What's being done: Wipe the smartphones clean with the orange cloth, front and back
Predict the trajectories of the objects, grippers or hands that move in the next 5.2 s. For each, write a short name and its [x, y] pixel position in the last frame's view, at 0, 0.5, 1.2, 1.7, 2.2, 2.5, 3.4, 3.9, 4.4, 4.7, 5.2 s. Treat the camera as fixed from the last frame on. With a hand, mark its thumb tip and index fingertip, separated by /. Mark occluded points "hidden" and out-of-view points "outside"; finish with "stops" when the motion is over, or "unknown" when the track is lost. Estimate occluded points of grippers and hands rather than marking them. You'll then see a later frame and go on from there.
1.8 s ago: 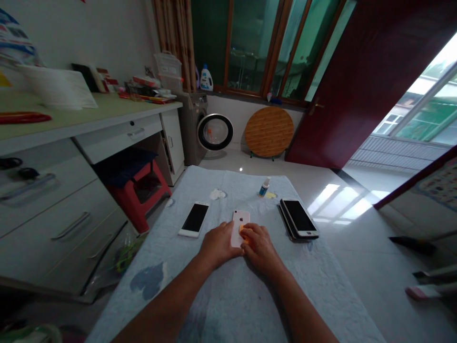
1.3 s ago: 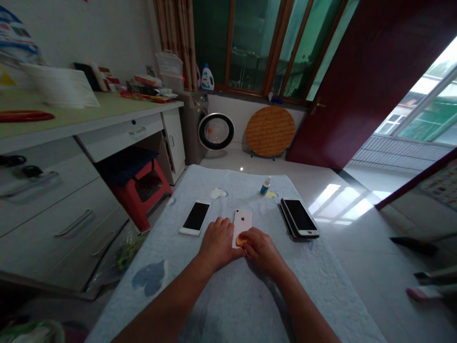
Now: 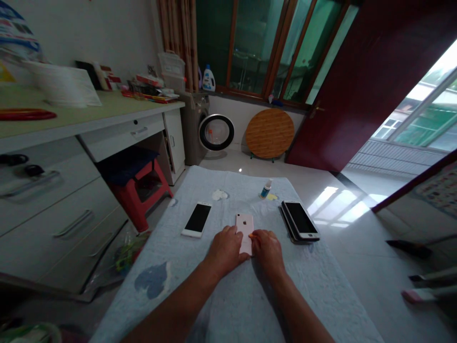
orange cloth: [251, 236] [251, 225] [250, 225] [239, 213] [241, 212] [249, 219] [247, 220] [235, 213] [233, 225] [233, 218] [241, 211]
right hand: [255, 237]/[250, 236] [255, 231]/[251, 232] [254, 231]/[249, 231] [241, 213]/[237, 215] [245, 214]/[241, 214] [251, 223]/[248, 222] [251, 224]/[248, 222] [238, 214]/[233, 215] [239, 229]/[234, 232] [237, 223]/[231, 222] [245, 213]/[240, 212]

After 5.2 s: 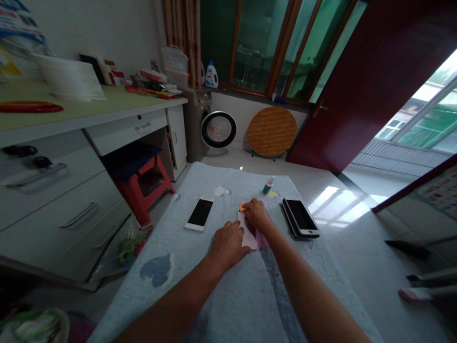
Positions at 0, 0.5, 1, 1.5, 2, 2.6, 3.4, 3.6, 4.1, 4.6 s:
orange cloth: [243, 207] [256, 221] [260, 251] [248, 215] [241, 217] [257, 226] [249, 219] [246, 207] [243, 210] [255, 224]
right hand: [247, 209]/[242, 208] [258, 227]/[254, 232] [264, 255]/[256, 258] [252, 218]/[246, 218] [243, 226]/[237, 227] [258, 226]/[255, 224] [252, 224]/[247, 225] [248, 213]/[243, 215] [243, 210]/[241, 210] [256, 224]/[253, 222]

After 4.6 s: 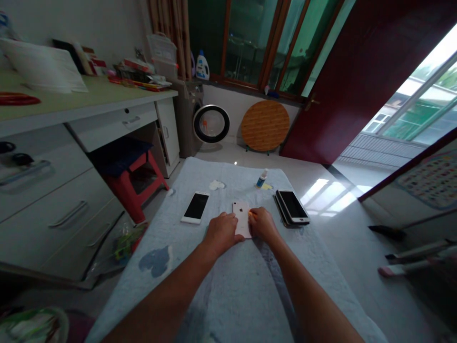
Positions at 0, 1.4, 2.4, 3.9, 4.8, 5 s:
orange cloth: [250, 215] hidden [230, 237] [239, 203] [244, 234] [237, 236]
left hand: [243, 239]/[238, 226] [236, 228]/[237, 227] [235, 229]/[237, 226] [236, 230]/[240, 215] stops
right hand: [251, 215]/[248, 214] [231, 245]/[227, 250] [231, 246]/[227, 248] [239, 208]/[237, 208] [244, 236]/[244, 238] [236, 234]/[236, 236]

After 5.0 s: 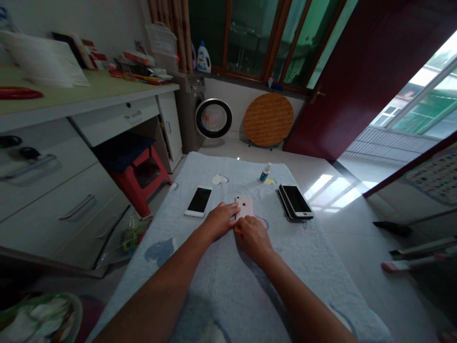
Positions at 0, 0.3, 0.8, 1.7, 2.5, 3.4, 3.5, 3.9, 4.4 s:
orange cloth: [239, 230] [244, 229] [247, 224] [237, 196] [233, 220] [241, 194] [244, 195] [255, 205] [259, 233]
left hand: [239, 221]/[242, 211] [238, 223]/[241, 210] [242, 234]/[242, 210] [240, 233]/[242, 203] [237, 232]/[239, 202] [241, 234]/[243, 209] stops
right hand: [239, 228]/[239, 229] [244, 228]/[244, 231] [251, 229]/[245, 227] [239, 198]/[234, 199] [237, 229]/[233, 231] [242, 195]/[239, 196] [246, 196]/[243, 196] [256, 206]/[253, 206] [260, 234]/[256, 238]

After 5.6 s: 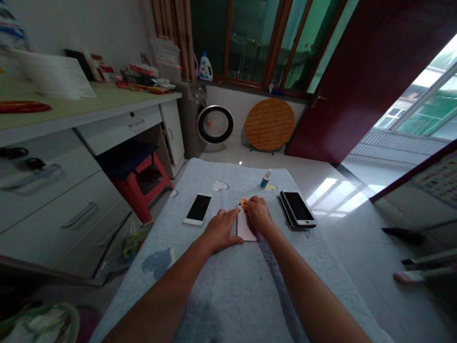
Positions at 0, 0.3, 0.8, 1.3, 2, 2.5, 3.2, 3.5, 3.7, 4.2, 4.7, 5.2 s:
pink iPhone with white front: [246, 222] [245, 221] [247, 221] [246, 222] [246, 220] [248, 214] [243, 221] [242, 222] [244, 224] [254, 222] [304, 204] [301, 205]
orange cloth: [244, 203] [240, 222] [260, 223] [261, 222] [273, 226] stops
white smartphone: [198, 209] [198, 209] [198, 209] [198, 209] [198, 209] [198, 209] [198, 209] [197, 209] [199, 209] [200, 209] [207, 208] [220, 213]
left hand: [242, 243]/[241, 210] [241, 242]/[238, 208] [243, 246]/[242, 211] [240, 224]/[243, 216] [237, 217]/[238, 211] [243, 221]/[246, 207] [213, 203]/[216, 194] [200, 200]/[203, 191] [206, 206]/[200, 195] [209, 209]/[200, 196] [213, 208]/[209, 195] [224, 216]/[223, 202]
right hand: [246, 206]/[242, 207] [241, 227]/[239, 230] [266, 226]/[261, 220] [262, 225]/[262, 220] [240, 239]/[249, 232] [254, 231]/[249, 216] [252, 231]/[250, 224] [238, 237]/[247, 217] [244, 238]/[249, 217] [257, 236]/[259, 216] [302, 214]/[312, 204] [298, 214]/[308, 205]

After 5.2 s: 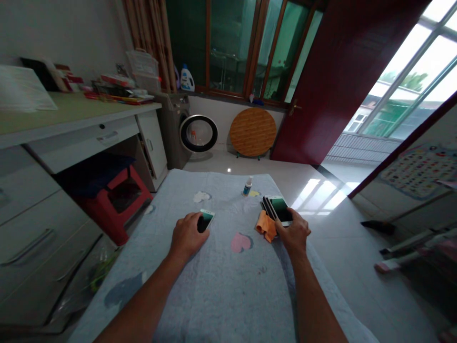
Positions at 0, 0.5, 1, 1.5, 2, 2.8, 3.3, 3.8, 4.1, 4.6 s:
orange cloth: [266, 226] [266, 226] [262, 220] [236, 244] [241, 234] [236, 238] [227, 240] [228, 232] [229, 213] [217, 214]
white smartphone: [200, 226] [203, 228] [205, 231] [205, 230] [206, 232] [217, 236] [220, 233] [223, 231] stops
left hand: [204, 229]/[204, 214] [211, 232]/[205, 216] [212, 229]/[204, 218] [211, 230]/[204, 218] [212, 231]/[207, 218] [213, 268]/[219, 221] [221, 256]/[221, 222] [223, 255]/[221, 223] [224, 254]/[223, 223] [225, 252]/[224, 226]
right hand: [279, 219]/[287, 209] [278, 219]/[285, 209] [255, 231]/[254, 220] [246, 236]/[244, 232] [254, 230]/[248, 227] [234, 245]/[235, 236] [230, 247]/[224, 246] [232, 235]/[225, 238] [232, 215]/[227, 216] [218, 213]/[214, 216]

